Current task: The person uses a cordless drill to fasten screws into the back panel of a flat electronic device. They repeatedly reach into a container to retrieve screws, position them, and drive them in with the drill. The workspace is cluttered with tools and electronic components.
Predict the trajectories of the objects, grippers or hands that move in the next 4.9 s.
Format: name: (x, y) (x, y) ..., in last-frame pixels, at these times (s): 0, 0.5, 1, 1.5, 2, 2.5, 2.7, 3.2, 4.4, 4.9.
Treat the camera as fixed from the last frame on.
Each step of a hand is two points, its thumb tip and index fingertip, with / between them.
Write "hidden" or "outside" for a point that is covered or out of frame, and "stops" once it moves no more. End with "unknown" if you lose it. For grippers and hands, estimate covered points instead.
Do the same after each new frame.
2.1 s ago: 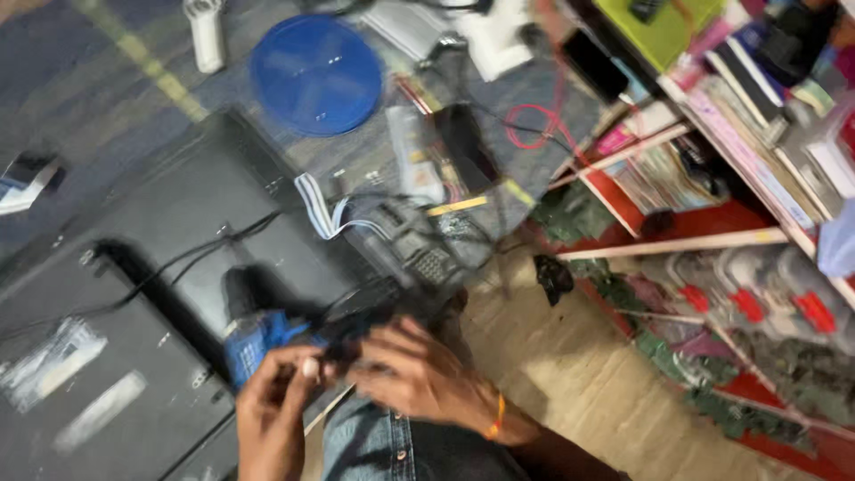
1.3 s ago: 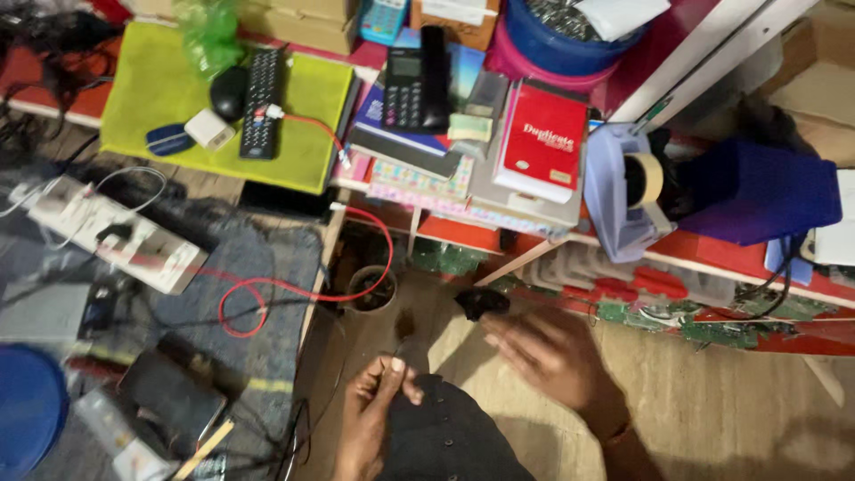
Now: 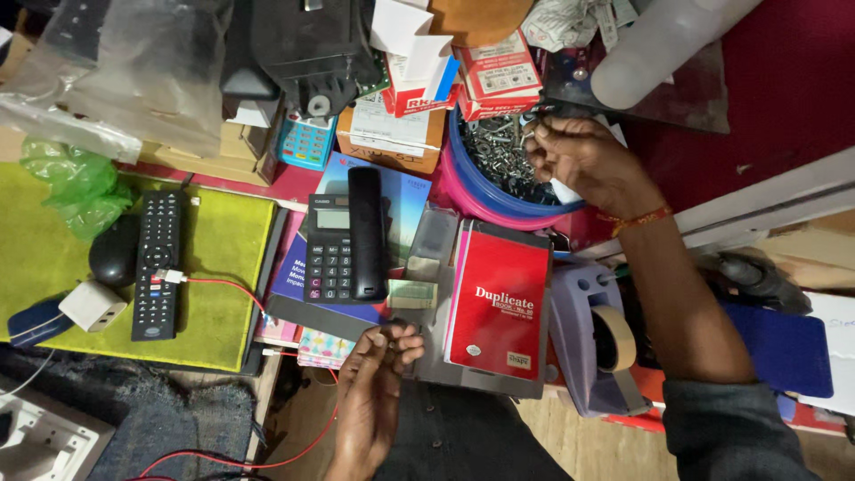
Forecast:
small metal screw: (530, 130) (521, 136) (498, 262) (448, 300) (424, 318) (425, 324) (425, 323) (425, 326) (416, 330) (414, 330)
left hand: (376, 338)/(398, 330) (392, 327)/(412, 319) (427, 303)/(444, 297) (431, 288)/(450, 274) (412, 306)/(437, 308) (414, 306)/(438, 316) (413, 305)/(437, 314) (414, 307)/(441, 318) (402, 310)/(427, 320) (399, 312)/(424, 320)
right hand: (541, 130)/(532, 134) (537, 137)/(529, 137) (503, 271)/(514, 254) (470, 305)/(462, 283) (551, 172)/(547, 159) (524, 179)/(524, 173) (527, 169)/(524, 162) (531, 158)/(533, 155) (512, 188)/(518, 180) (528, 163)/(531, 153)

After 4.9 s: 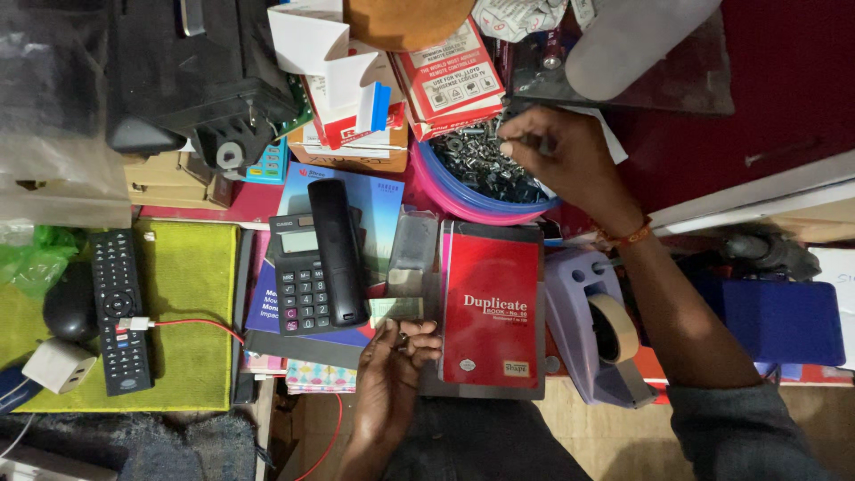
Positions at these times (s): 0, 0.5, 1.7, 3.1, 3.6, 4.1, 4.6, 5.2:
folded white paper: (605, 138) (605, 138) (605, 138) (605, 138) (605, 138) (552, 173) (550, 175) (599, 146)
right hand: (504, 149)/(507, 138) (511, 162)/(468, 149) (511, 155)/(487, 128) (516, 136)/(514, 134) (511, 127)/(530, 135) (520, 131)/(533, 133) (518, 127)/(529, 134) (503, 145)/(516, 152)

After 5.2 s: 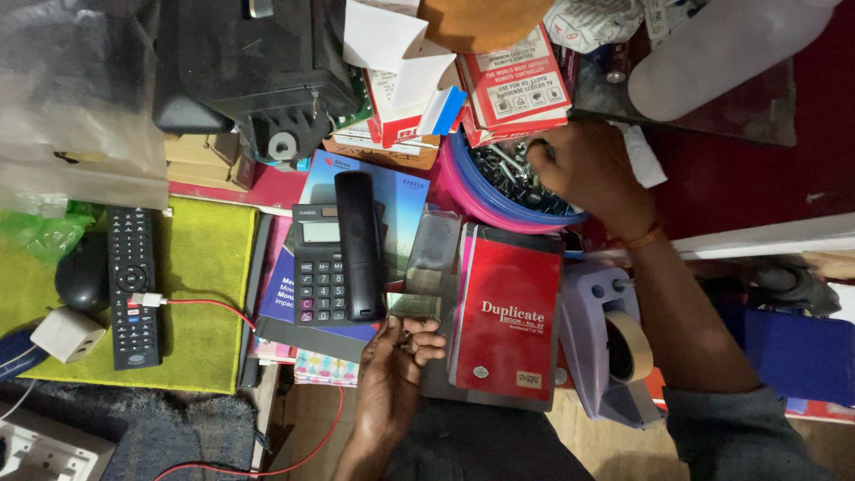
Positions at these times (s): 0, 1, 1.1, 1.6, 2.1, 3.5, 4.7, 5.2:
folded white paper: (640, 158) (640, 158) (640, 158) (640, 158) (581, 191) (584, 191) (585, 201) (581, 187)
right hand: (533, 150)/(546, 158) (523, 144)/(535, 150) (513, 160)/(522, 163) (532, 136)/(548, 139) (551, 131)/(566, 138) (546, 135)/(555, 127) (549, 166)/(539, 167) (557, 105)/(566, 80)

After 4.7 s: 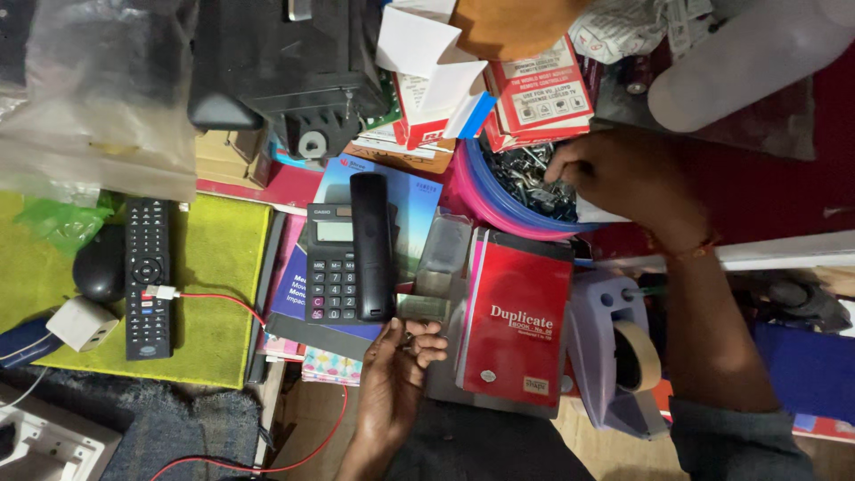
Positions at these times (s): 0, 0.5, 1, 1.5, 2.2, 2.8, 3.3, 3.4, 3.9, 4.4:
folded white paper: (601, 208) (595, 194) (594, 194) (591, 195) (602, 192) (596, 193) (634, 191) stops
right hand: (562, 173)/(553, 173) (572, 113)/(583, 88) (538, 123)/(565, 59) (548, 129)/(578, 124) (582, 117)/(599, 104) (538, 138)/(571, 91) (567, 196)/(542, 170) (566, 206)/(542, 171) (529, 108)/(549, 34) (551, 100)/(578, 31)

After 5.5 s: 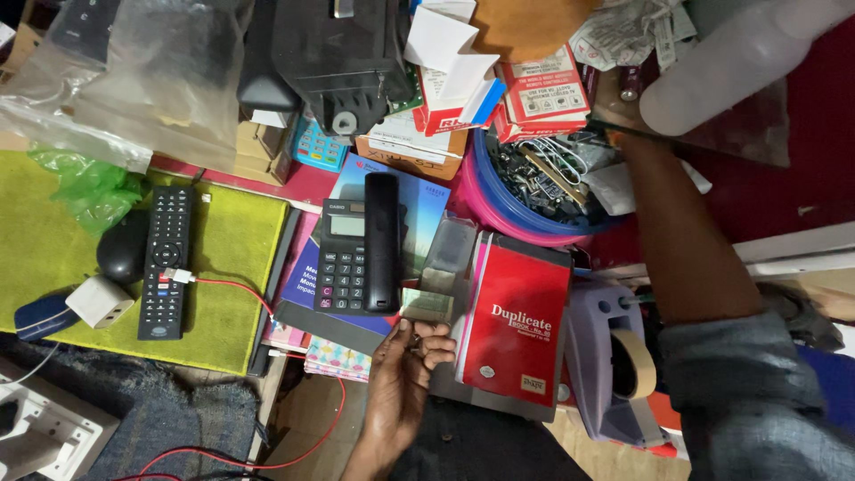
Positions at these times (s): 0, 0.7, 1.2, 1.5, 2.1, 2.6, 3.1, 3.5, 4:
small metal screw: (415, 342) (415, 342) (414, 343) (414, 345) (419, 344) (425, 326) (451, 305) (472, 289) (474, 317)
small metal screw: hidden hidden hidden hidden (526, 145) (547, 162) (545, 205) hidden hidden
left hand: (403, 322)/(430, 331) (403, 322)/(429, 330) (402, 322)/(427, 332) (403, 324)/(429, 333) (405, 324)/(432, 336) (415, 304)/(444, 312) (468, 255)/(489, 246) (466, 281)/(483, 272) (472, 307)/(487, 304)
right hand: (588, 73)/(612, 40) (596, 69)/(613, 40) (597, 65)/(608, 40) (580, 70)/(575, 56) (533, 159)/(528, 154) (555, 174)/(553, 154) (555, 198)/(548, 192) (536, 229)/(531, 214) (516, 156)/(521, 140)

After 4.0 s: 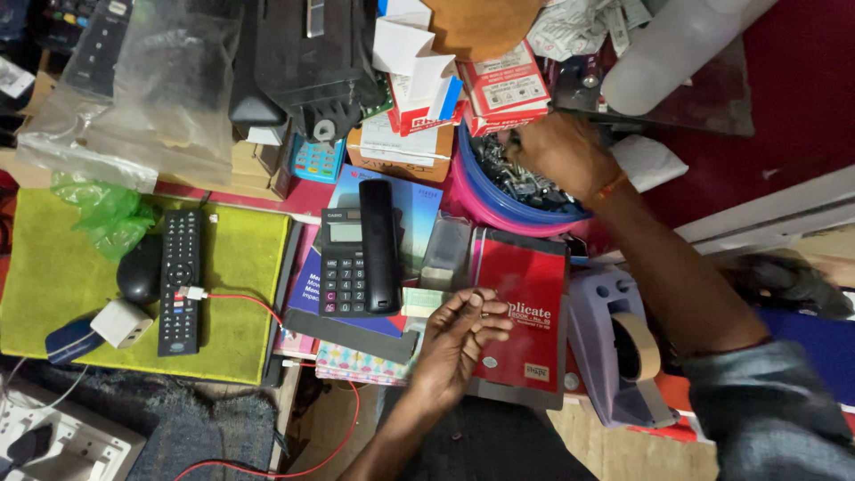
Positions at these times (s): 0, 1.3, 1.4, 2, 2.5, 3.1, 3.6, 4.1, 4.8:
small metal screw: (478, 309) (457, 316) (456, 317) (455, 317) (453, 320) (453, 325) stops
left hand: (475, 299)/(491, 295) (449, 292)/(471, 287) (449, 292)/(470, 285) (449, 293)/(472, 289) (445, 296)/(470, 290) (447, 300)/(470, 295) stops
right hand: (507, 151)/(511, 135) (546, 127)/(558, 131) (544, 132)/(553, 136) (509, 155)/(525, 145) (518, 147)/(522, 141) (516, 134)/(539, 142) (527, 132)/(546, 136) (528, 146)/(562, 151) (547, 127)/(543, 87)

